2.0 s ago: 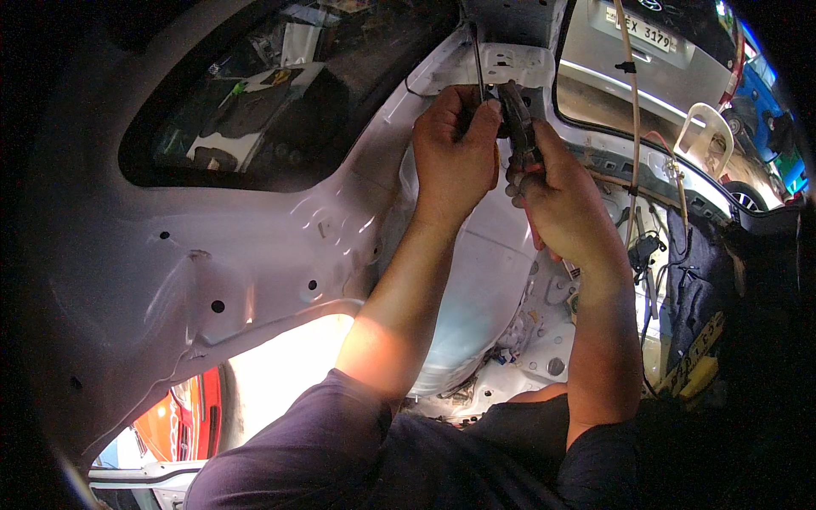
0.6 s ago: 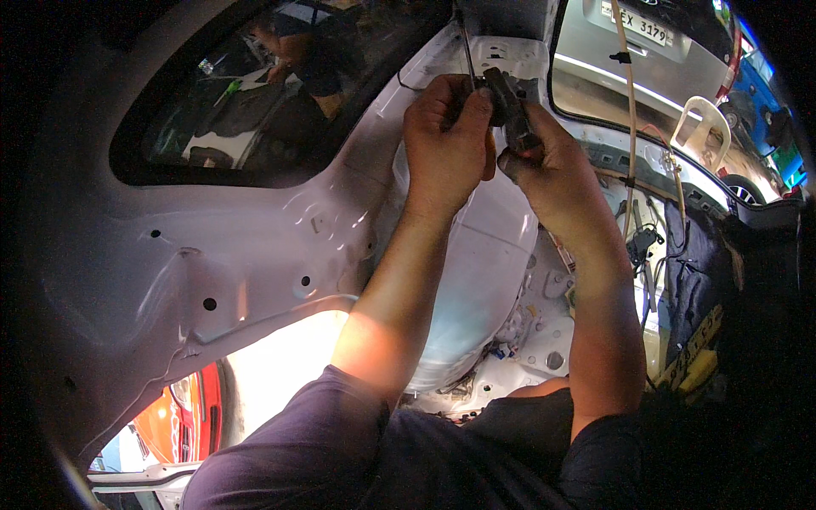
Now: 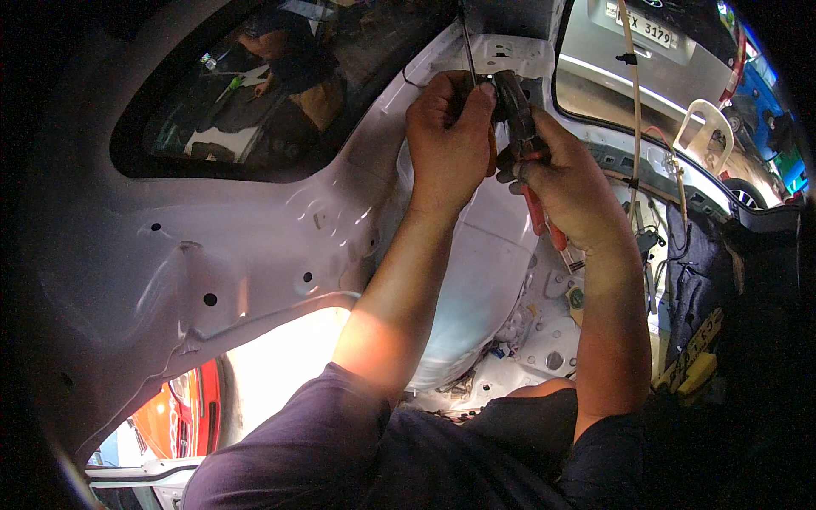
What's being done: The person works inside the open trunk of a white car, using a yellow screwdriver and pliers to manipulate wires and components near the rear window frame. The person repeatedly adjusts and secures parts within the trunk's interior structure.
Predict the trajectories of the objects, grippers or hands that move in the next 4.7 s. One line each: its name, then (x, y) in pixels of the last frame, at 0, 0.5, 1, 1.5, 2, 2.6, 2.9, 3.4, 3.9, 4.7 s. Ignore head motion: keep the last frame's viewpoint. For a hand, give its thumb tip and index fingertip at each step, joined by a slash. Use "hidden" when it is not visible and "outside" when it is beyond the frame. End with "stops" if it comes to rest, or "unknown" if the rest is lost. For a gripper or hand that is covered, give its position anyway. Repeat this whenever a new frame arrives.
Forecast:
yellow-handled screwdriver: (478, 92) (477, 93) (476, 98) (477, 99) (476, 99) (495, 118) (496, 129) (545, 79) (527, 79) (526, 78)
red-handled pliers: (527, 150) (526, 151) (526, 148) (526, 147) (525, 147) (543, 137) (545, 131) (579, 126) (559, 167) (586, 152)
left hand: (485, 88)/(488, 96) (481, 86)/(484, 92) (480, 87)/(483, 97) (482, 85)/(486, 95) (479, 87)/(484, 92) (500, 94)/(508, 100) (498, 94)/(504, 99) (543, 90)/(530, 87) (535, 87)/(523, 88) (535, 88)/(524, 87)
right hand: (523, 171)/(510, 130) (523, 169)/(510, 125) (526, 170)/(521, 117) (519, 168)/(520, 112) (519, 168)/(513, 116) (536, 160)/(541, 134) (545, 143)/(556, 126) (568, 141)/(588, 117) (538, 177)/(553, 146) (559, 152)/(588, 119)

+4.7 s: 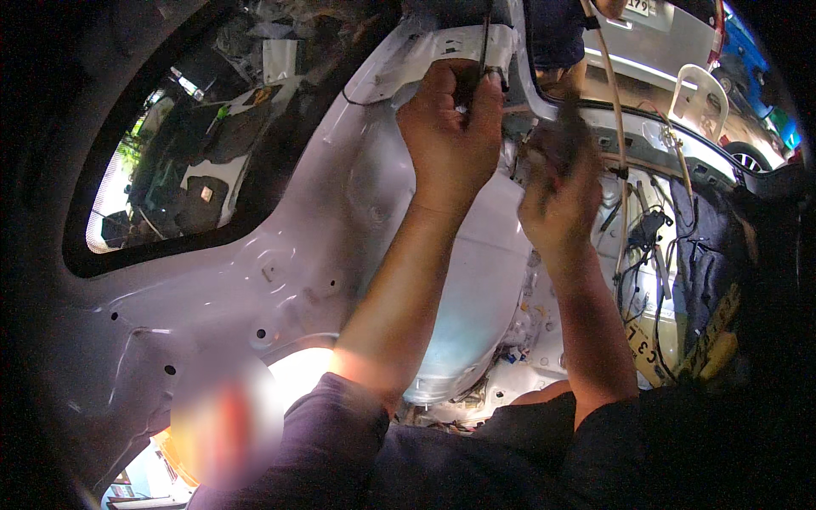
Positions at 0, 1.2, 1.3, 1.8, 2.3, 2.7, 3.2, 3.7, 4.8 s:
yellow-handled screwdriver: (481, 70) (480, 71) (483, 71) (482, 69) (481, 71) (483, 71) (482, 71) (481, 70) (441, 106)
red-handled pliers: (565, 143) (522, 129) (554, 133) (549, 126) (557, 136) (540, 123) (544, 120) (552, 133) (561, 114)
left hand: (492, 80)/(480, 81) (493, 77)/(480, 80) (493, 79)/(480, 81) (493, 81)/(480, 82) (493, 79)/(481, 81) (493, 76)/(478, 77) (491, 83)/(478, 84) (492, 76)/(479, 78) (448, 97)/(455, 104)
right hand: (535, 147)/(561, 104) (528, 142)/(549, 104) (532, 142)/(552, 105) (528, 143)/(549, 102) (533, 136)/(551, 107) (533, 132)/(551, 105) (528, 138)/(546, 107) (521, 127)/(539, 104) (525, 129)/(531, 96)

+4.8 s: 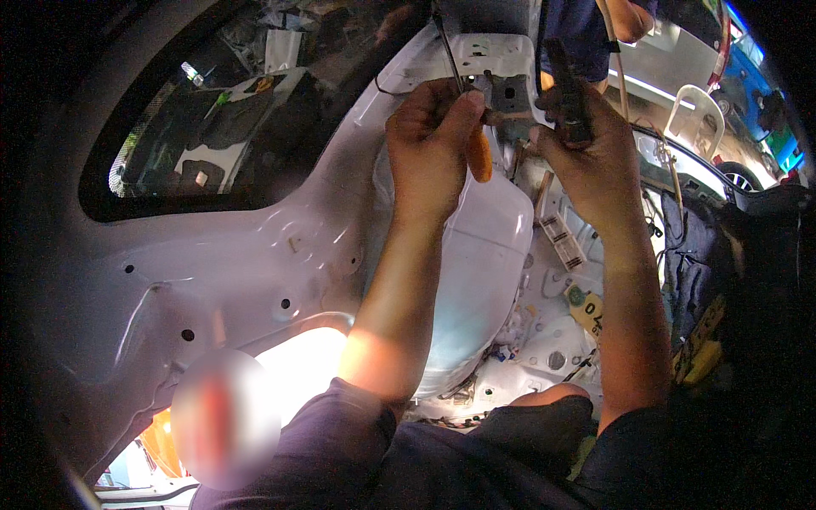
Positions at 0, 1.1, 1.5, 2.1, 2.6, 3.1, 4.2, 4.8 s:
yellow-handled screwdriver: (467, 105) (470, 110) (465, 113) (438, 101) (380, 76) (356, 91) (402, 115) (414, 117)
red-handled pliers: (574, 122) (537, 144) (541, 112) (475, 66) (446, 115) (428, 121) (451, 102) (464, 98)
left hand: (475, 97)/(479, 104) (468, 98)/(479, 96) (468, 102)/(478, 103) (437, 92)/(437, 90) (395, 88)/(386, 84) (347, 85)/(353, 81) (409, 87)/(412, 90) (412, 88)/(414, 86)
right hand: (541, 133)/(548, 104) (494, 98)/(494, 104) (506, 96)/(505, 65) (448, 65)/(461, 56) (421, 88)/(415, 85) (413, 87)/(398, 75) (439, 111)/(461, 74) (442, 103)/(469, 73)

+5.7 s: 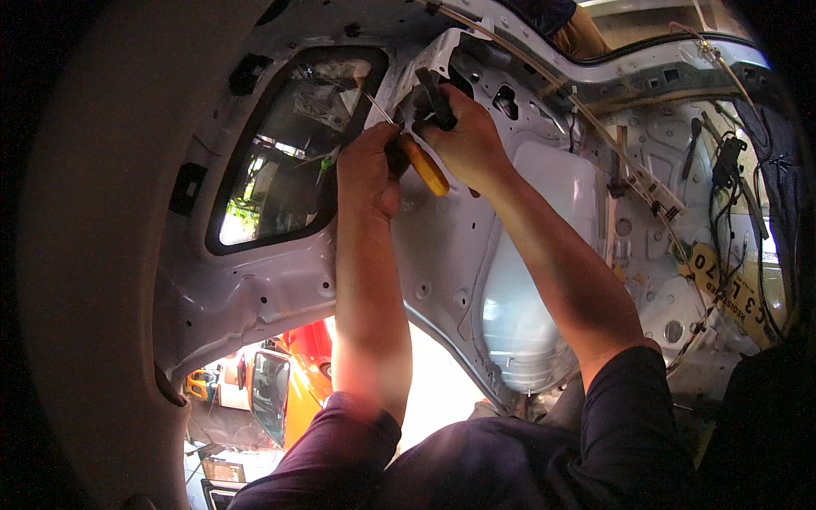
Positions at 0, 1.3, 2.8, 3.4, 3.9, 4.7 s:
yellow-handled screwdriver: (404, 140) (426, 143) stops
red-handled pliers: (442, 115) (436, 106) (415, 98) (422, 106) (425, 103) (416, 104)
left hand: (386, 125)/(396, 123) (418, 126)/(422, 122) (406, 140)/(410, 127) (406, 139)/(407, 127) (406, 141)/(411, 127) (393, 130)/(410, 116)
right hand: (423, 128)/(424, 96) (422, 120)/(421, 89) (408, 123)/(384, 99) (417, 125)/(388, 103) (421, 117)/(398, 107) (413, 117)/(400, 101)

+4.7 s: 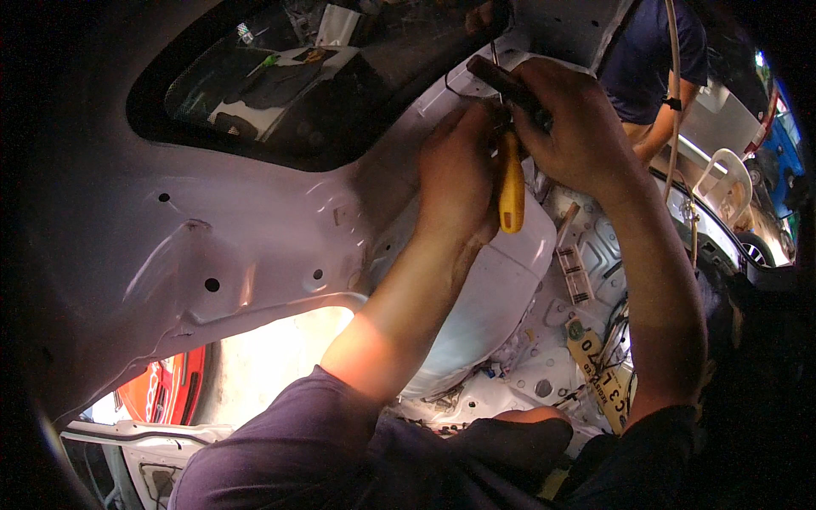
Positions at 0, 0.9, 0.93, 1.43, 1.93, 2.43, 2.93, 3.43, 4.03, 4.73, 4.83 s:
yellow-handled screwdriver: (507, 140) (529, 107) (529, 107) (539, 113) (534, 114) (533, 112) (542, 118) (532, 117) (529, 109) stops
red-handled pliers: (530, 105) (546, 64) (549, 65) (564, 60) (574, 68) (568, 63) (570, 69) (556, 57) (560, 57) (566, 75) (566, 76)
left hand: (484, 105)/(505, 104) (514, 79)/(534, 74) (515, 81)/(535, 75) (527, 91)/(545, 76) (512, 85)/(535, 80) (519, 89)/(542, 85) (518, 83)/(537, 79) (496, 71)/(530, 69) (491, 65)/(525, 63) (496, 62)/(523, 59) (498, 66)/(525, 64)
right hand: (514, 112)/(515, 86) (542, 87)/(524, 51) (543, 88)/(524, 52) (549, 73)/(519, 37) (550, 78)/(543, 56) (545, 70)/(536, 54) (551, 70)/(544, 50) (539, 64)/(533, 55) (546, 68)/(545, 65) (540, 76)/(519, 70) (541, 76)/(532, 67)

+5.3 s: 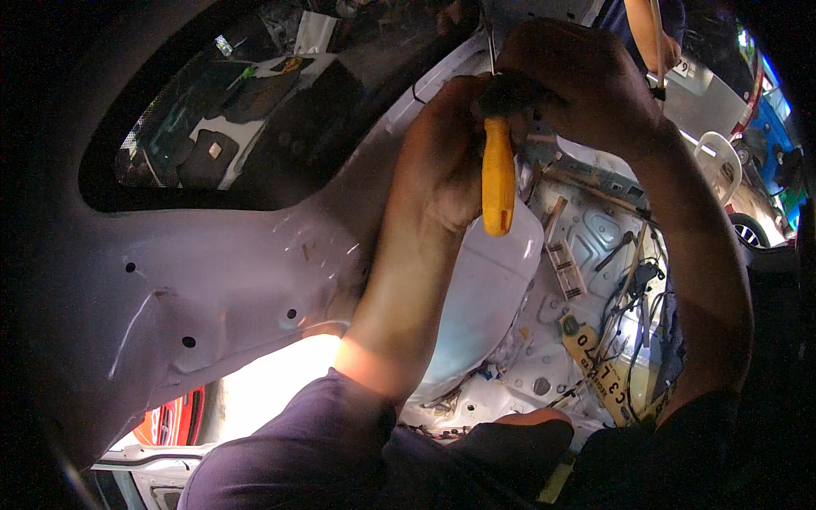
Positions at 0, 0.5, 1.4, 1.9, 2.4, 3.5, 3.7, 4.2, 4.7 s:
yellow-handled screwdriver: (496, 125) (501, 126) (497, 122) (501, 124) (503, 126) (509, 130) (511, 131) (520, 102) (511, 130)
red-handled pliers: (528, 94) (543, 72) (548, 70) (549, 59) (543, 65) (548, 72) (555, 76) (555, 54) (566, 81)
left hand: (469, 75)/(502, 76) (465, 78)/(498, 72) (471, 75)/(495, 71) (471, 75)/(498, 75) (467, 78)/(497, 74) (489, 80)/(512, 86) (496, 83)/(514, 89) (508, 87)/(520, 91) (487, 85)/(508, 86)
right hand: (515, 89)/(512, 69) (519, 77)/(506, 54) (502, 70)/(481, 64) (517, 63)/(482, 40) (522, 75)/(475, 66) (517, 76)/(491, 67) (528, 75)/(514, 52) (535, 72)/(534, 59) (528, 80)/(526, 52)

